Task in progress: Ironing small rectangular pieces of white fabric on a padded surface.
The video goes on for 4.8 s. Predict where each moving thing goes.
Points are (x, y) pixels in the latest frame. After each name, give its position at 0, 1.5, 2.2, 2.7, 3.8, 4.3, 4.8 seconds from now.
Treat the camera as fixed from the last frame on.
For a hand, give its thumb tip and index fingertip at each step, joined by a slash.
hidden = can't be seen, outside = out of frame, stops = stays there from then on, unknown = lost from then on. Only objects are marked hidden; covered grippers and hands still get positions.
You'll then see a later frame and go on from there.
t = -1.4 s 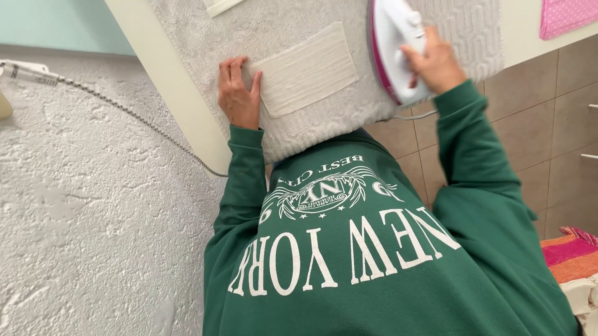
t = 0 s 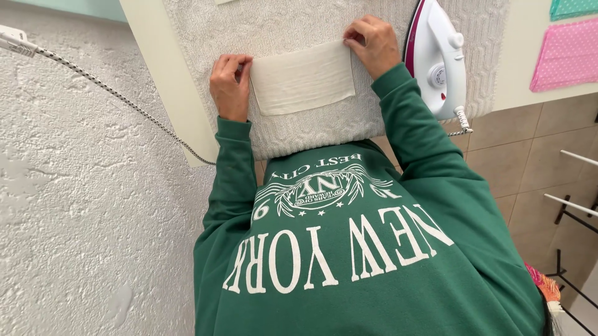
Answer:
white and magenta iron: (435, 61) (435, 61) (418, 59) (389, 61) (358, 44) (336, 43) (315, 45)
left hand: (251, 65)/(250, 59) (345, 80)/(337, 45) (343, 77)/(336, 45) (326, 68)/(328, 44) (257, 63)/(261, 53) (253, 63)/(257, 53) (249, 62)/(252, 53)
right hand: (347, 39)/(346, 35) (353, 45)/(351, 44) (412, 61)/(429, 40) (387, 69)/(410, 54) (355, 59)/(374, 35) (334, 59)/(350, 35) (312, 60)/(329, 34)

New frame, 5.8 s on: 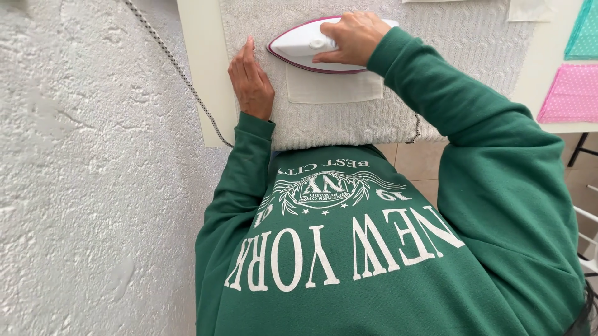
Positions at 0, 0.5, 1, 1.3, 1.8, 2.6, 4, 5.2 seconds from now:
white and magenta iron: (322, 45) (348, 49) (391, 54) (412, 59) (432, 75) (310, 77) (344, 76) (466, 85)
left hand: (256, 64)/(250, 41) (283, 70)/(286, 47) (279, 71)/(284, 49) (278, 70)/(284, 51) (277, 73)/(281, 53) (265, 74)/(264, 53) (253, 79)/(267, 50) (365, 49)/(362, 44)
right hand: (315, 57)/(331, 32) (342, 56)/(363, 40) (387, 59)/(408, 42) (408, 62)/(430, 49) (433, 83)/(441, 79) (304, 76)/(314, 79) (345, 69)/(350, 75) (418, 80)/(436, 67)

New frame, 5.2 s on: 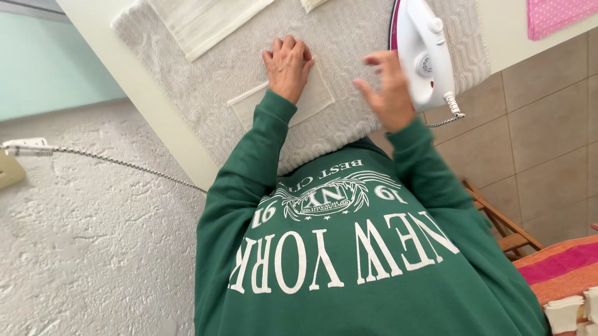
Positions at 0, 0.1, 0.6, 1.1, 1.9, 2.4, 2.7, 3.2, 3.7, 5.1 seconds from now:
white and magenta iron: (420, 53) (420, 53) (420, 53) (420, 53) (420, 53) (420, 53) (420, 53) (420, 53) (420, 53) (355, 85)
small white fabric rectangle: (282, 95) (282, 95) (306, 56) (278, 60) (290, 105) (286, 96) (284, 95) (283, 96) (276, 95) (272, 101)
left hand: (310, 60)/(304, 58) (313, 60)/(306, 58) (273, 42)/(253, 15) (255, 113)/(232, 101) (254, 117)/(229, 103) (242, 98)/(241, 92) (242, 97)/(240, 93) (240, 101)/(240, 95) (326, 88)/(306, 56) (315, 89)/(307, 65)
right hand: (353, 79)/(364, 60) (338, 85)/(348, 66) (367, 43)/(307, 53) (324, 49)/(324, 39) (326, 81)/(336, 54) (312, 51)/(309, 48) (313, 50)/(308, 48) (316, 53)/(314, 54) (316, 54)/(310, 54) (356, 94)/(366, 83)

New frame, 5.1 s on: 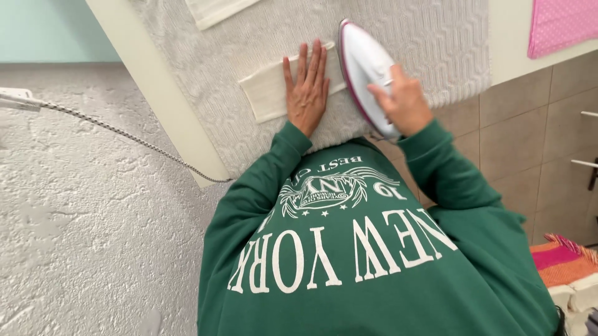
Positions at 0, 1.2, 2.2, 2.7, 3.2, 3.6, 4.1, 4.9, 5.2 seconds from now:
white and magenta iron: (372, 77) (375, 51) (354, 34) (343, 34) (329, 38) (316, 40) (298, 47) (301, 47) (316, 45)
left hand: (326, 77)/(322, 50) (319, 76)/(314, 49) (276, 66)/(282, 55) (271, 70)/(279, 57) (256, 74)/(261, 61) (249, 77)/(251, 67) (231, 83)/(232, 75) (235, 92)/(244, 78) (237, 91)/(247, 80)
right hand: (373, 86)/(383, 77) (371, 64)/(393, 42) (352, 52)/(366, 24) (341, 52)/(353, 23) (326, 57)/(336, 27) (311, 59)/(321, 30) (290, 64)/(301, 38) (294, 62)/(309, 38) (310, 59)/(327, 34)

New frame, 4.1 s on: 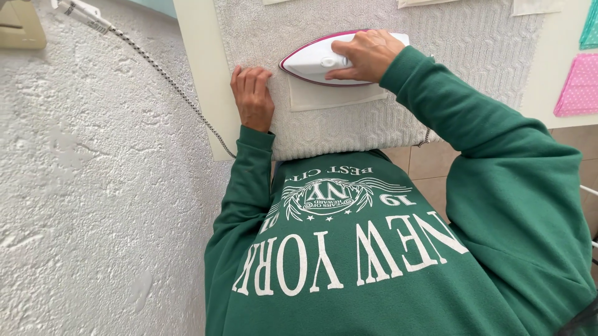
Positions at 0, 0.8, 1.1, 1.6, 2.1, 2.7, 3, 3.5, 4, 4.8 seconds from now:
white and magenta iron: (336, 59) (339, 60) (353, 61) (395, 61) (425, 62) (380, 61) (352, 60) (328, 64) (326, 63) (380, 64)
left hand: (265, 79)/(270, 72) (268, 89)/(282, 78) (271, 89)/(283, 80) (269, 90)/(283, 84) (270, 89)/(283, 84) (272, 87)/(282, 83) (262, 88)/(274, 77) (252, 99)/(257, 76) (252, 100)/(259, 78) (267, 92)/(285, 71)
right hand: (328, 74)/(343, 52) (332, 72)/(350, 53) (348, 73)/(368, 53) (392, 68)/(415, 52) (425, 67)/(450, 52) (376, 71)/(399, 55) (345, 74)/(362, 55) (320, 80)/(339, 60) (319, 78)/(337, 57) (378, 77)/(399, 59)

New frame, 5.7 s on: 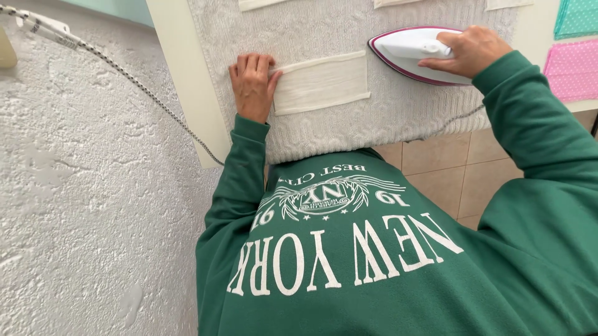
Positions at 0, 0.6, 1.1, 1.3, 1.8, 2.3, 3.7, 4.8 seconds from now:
white and magenta iron: (424, 55) (373, 52) (353, 58) (385, 61) (445, 67) (454, 70) stops
small white fabric rectangle: (320, 83) (320, 83) (320, 83) (320, 83) (320, 83) (327, 95) (324, 93) (319, 93)
left hand: (280, 73)/(272, 62) (278, 69)/(269, 71) (278, 67)/(267, 71) (276, 71)/(270, 62) (322, 74)/(322, 68) (324, 71)/(324, 68) (319, 76)/(321, 63) (344, 101)/(332, 69)
right hand: (423, 61)/(448, 42) (369, 65)/(389, 44) (347, 72)/(365, 52) (381, 72)/(401, 54) (428, 50)/(449, 42) (348, 68)/(350, 65) (345, 70)/(343, 68) (350, 88)/(343, 72)

